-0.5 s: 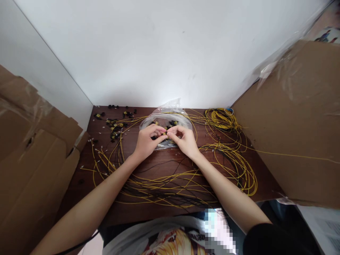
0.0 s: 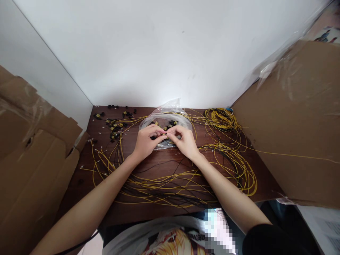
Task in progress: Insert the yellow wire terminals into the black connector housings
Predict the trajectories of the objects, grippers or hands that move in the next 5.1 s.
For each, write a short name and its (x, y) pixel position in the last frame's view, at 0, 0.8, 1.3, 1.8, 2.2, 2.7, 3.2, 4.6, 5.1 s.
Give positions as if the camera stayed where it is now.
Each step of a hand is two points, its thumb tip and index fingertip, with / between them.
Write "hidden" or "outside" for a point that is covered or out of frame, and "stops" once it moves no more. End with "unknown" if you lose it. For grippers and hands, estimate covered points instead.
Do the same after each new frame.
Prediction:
yellow wire with terminal: (169, 135) (164, 133) (160, 113) (173, 111) hidden hidden hidden hidden hidden
black connector housing: (165, 132) (161, 130) (126, 111) (121, 117) hidden hidden hidden hidden hidden
bunch of yellow wires with connectors: (167, 113) (167, 113) (167, 113) (167, 113) (167, 113) (165, 114) (165, 112) (168, 123) (166, 125)
left hand: (167, 136)/(166, 134) (164, 132)/(164, 127) (129, 110)/(127, 107) (127, 116)/(123, 117) (141, 114)/(145, 111) (149, 120)/(151, 121) (149, 116)/(150, 117) (150, 127)/(153, 122) (153, 137)/(160, 132)
right hand: (168, 134)/(166, 135) (164, 135)/(162, 136) (196, 115)/(192, 119) unknown

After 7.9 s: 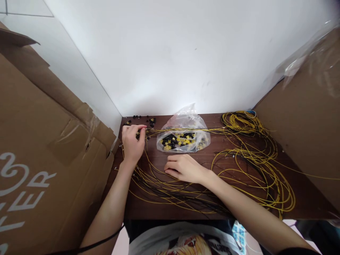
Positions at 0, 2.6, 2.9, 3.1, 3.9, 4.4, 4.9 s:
left hand: (145, 129)/(147, 128) (150, 136)/(153, 135) (148, 136)/(150, 137) (151, 139)/(150, 141) (150, 139)/(151, 139) (148, 134)/(149, 135) (153, 136)/(155, 136)

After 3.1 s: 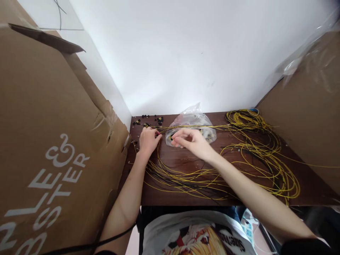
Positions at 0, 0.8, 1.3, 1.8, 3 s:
left hand: (161, 135)/(160, 136) (160, 134)/(161, 135) (159, 130)/(160, 131) (164, 131)/(165, 131) (158, 134)/(159, 131)
right hand: (175, 138)/(173, 139) (170, 150)/(167, 151) (171, 151)/(167, 152) (173, 144)/(169, 142) (176, 143)/(171, 144)

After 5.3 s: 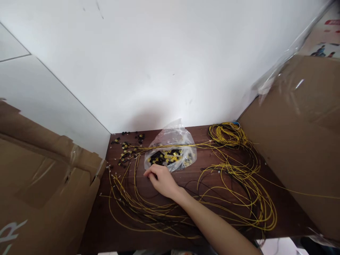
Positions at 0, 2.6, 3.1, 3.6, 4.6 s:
right hand: (150, 174)/(144, 177) (149, 178)/(144, 183) (150, 180)/(144, 185) stops

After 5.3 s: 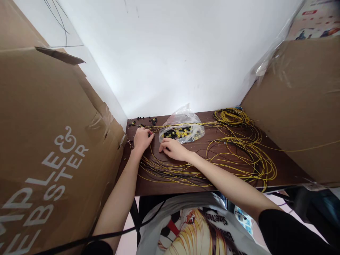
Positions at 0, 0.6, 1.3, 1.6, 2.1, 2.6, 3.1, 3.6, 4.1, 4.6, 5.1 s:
left hand: (153, 134)/(152, 136) (151, 130)/(151, 132) (152, 133)/(158, 134) (155, 134)/(160, 135) (159, 133)/(163, 134) (159, 132)/(163, 132) (161, 132)/(163, 131) (160, 131)/(163, 132) (160, 132)/(163, 133) (161, 133)/(165, 133) (164, 135)/(166, 135)
right hand: (164, 149)/(160, 152) (164, 149)/(160, 153) (165, 140)/(162, 137) (166, 143)/(163, 133) (165, 141)/(163, 132) (166, 140)/(163, 133) (165, 141)/(162, 136) (166, 137)/(165, 135) (166, 135)/(167, 133) (167, 133)/(166, 133) (168, 131)/(167, 133)

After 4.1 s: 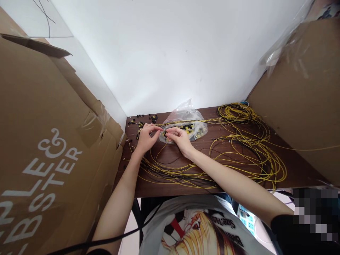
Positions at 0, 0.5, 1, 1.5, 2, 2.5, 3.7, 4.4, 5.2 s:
yellow wire with terminal: (151, 149) (151, 150) (151, 150) (151, 151) (151, 151) (151, 151) (153, 151) (158, 147) (163, 120)
black connector housing: (166, 133) (166, 133) (166, 133) (166, 133) (167, 133) (167, 134) (167, 134) (159, 130) hidden
left hand: (160, 131)/(163, 132) (161, 131)/(165, 132) (164, 134)/(166, 134) (163, 133)/(165, 134) (164, 134)/(166, 134) (164, 133)/(166, 132) (164, 133)/(167, 133) (158, 128)/(159, 128) (152, 138)/(153, 138)
right hand: (166, 135)/(167, 132) (167, 133)/(166, 132) (168, 130)/(167, 132) (168, 130)/(168, 133) (168, 131)/(168, 133) (168, 130)/(169, 132) (168, 131)/(168, 134) (170, 129)/(170, 132) (185, 94)/(184, 99)

